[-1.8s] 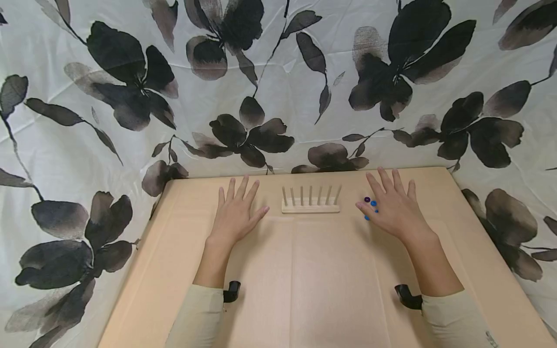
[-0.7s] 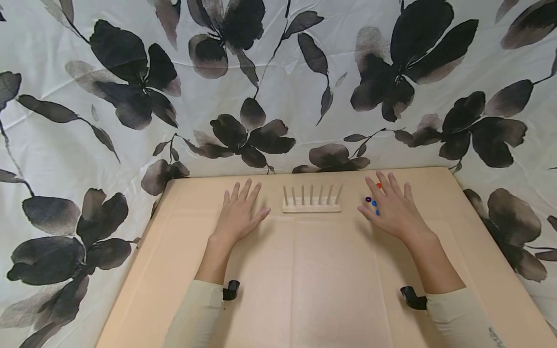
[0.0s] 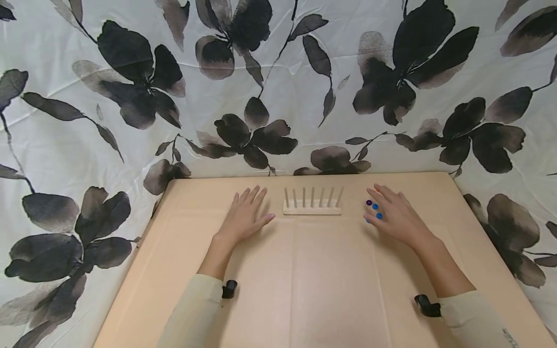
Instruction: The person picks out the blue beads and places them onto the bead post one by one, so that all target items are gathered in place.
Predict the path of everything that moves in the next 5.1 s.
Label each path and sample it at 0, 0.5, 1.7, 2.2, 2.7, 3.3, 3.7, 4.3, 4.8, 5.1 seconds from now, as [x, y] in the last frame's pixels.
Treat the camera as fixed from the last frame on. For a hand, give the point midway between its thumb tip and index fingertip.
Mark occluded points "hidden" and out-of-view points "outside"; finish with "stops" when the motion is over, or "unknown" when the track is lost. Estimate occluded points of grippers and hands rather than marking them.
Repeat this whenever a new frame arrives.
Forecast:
blue bead: [370, 216] [370, 216] [370, 216] [370, 216] [371, 218] [370, 215] [364, 206] [348, 188] [328, 187] [318, 187]
left hand: [268, 201] [275, 207] [289, 205] [289, 207] stops
right hand: [367, 203] [370, 213] [370, 216] [370, 217] [370, 218] [369, 217] [363, 207] [347, 189] [327, 188] [316, 188]

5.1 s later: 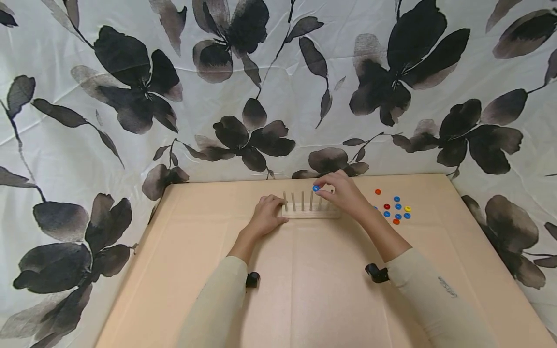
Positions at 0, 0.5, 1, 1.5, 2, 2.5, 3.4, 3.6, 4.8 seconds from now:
blue bead: [316, 189] [302, 187] [291, 185] [286, 188] [284, 190] [285, 189] [288, 206] stops
right hand: [314, 190] [300, 188] [289, 187] [284, 189] [284, 191] [285, 191] [285, 191] [288, 189] [365, 184]

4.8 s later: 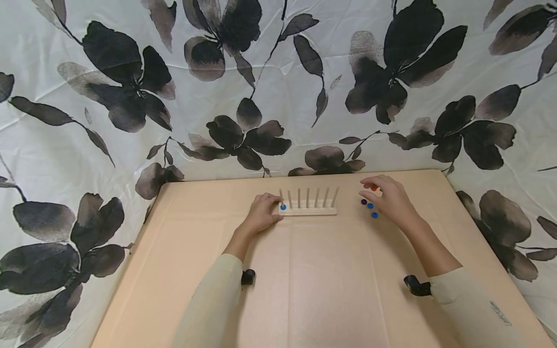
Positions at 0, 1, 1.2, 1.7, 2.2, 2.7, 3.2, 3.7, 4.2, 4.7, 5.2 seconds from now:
blue bead: [374, 215] [374, 215] [374, 215] [374, 216] [376, 219] [376, 221] [371, 211] [359, 190] [343, 183] [324, 185] [306, 187]
right hand: [361, 189] [374, 222] [374, 222] [373, 217] [375, 220] [375, 222] [369, 212] [357, 192] [341, 184] [322, 186] [304, 187]

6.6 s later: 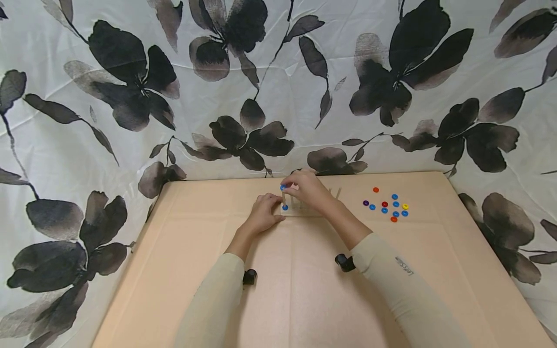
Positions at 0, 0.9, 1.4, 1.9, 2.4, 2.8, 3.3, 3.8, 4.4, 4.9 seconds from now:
blue bead: [283, 188] [283, 193] [283, 197] [285, 208] stops
right hand: [281, 189] [281, 196] [280, 200] [281, 201] [288, 188] [306, 184] [344, 185] [368, 194] [373, 208] [371, 214]

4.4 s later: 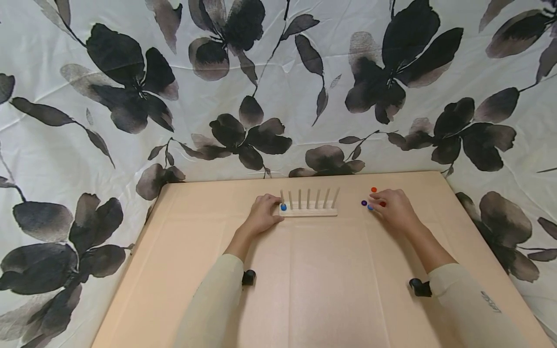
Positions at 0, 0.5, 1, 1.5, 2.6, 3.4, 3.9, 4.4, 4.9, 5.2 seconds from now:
blue bead: [370, 208] [370, 208] [371, 200] [371, 198] [350, 174] [316, 173] [297, 179] [287, 182] [282, 186] [282, 187]
right hand: [370, 202] [368, 207] [369, 202] [369, 200] [348, 177] [314, 174] [294, 180] [284, 184] [279, 187] [279, 188]

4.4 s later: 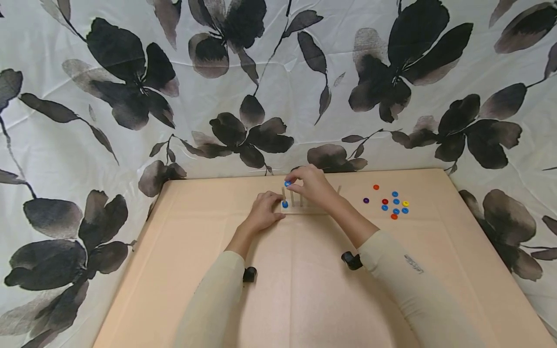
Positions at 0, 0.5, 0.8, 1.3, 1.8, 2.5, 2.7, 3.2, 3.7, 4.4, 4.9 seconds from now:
blue bead: [287, 183] [282, 186] [283, 187] [283, 189] [282, 190] [285, 201] stops
right hand: [284, 184] [280, 187] [279, 189] [280, 191] [280, 191] [283, 188] [286, 185] [302, 183] [326, 176] [372, 179] [384, 195]

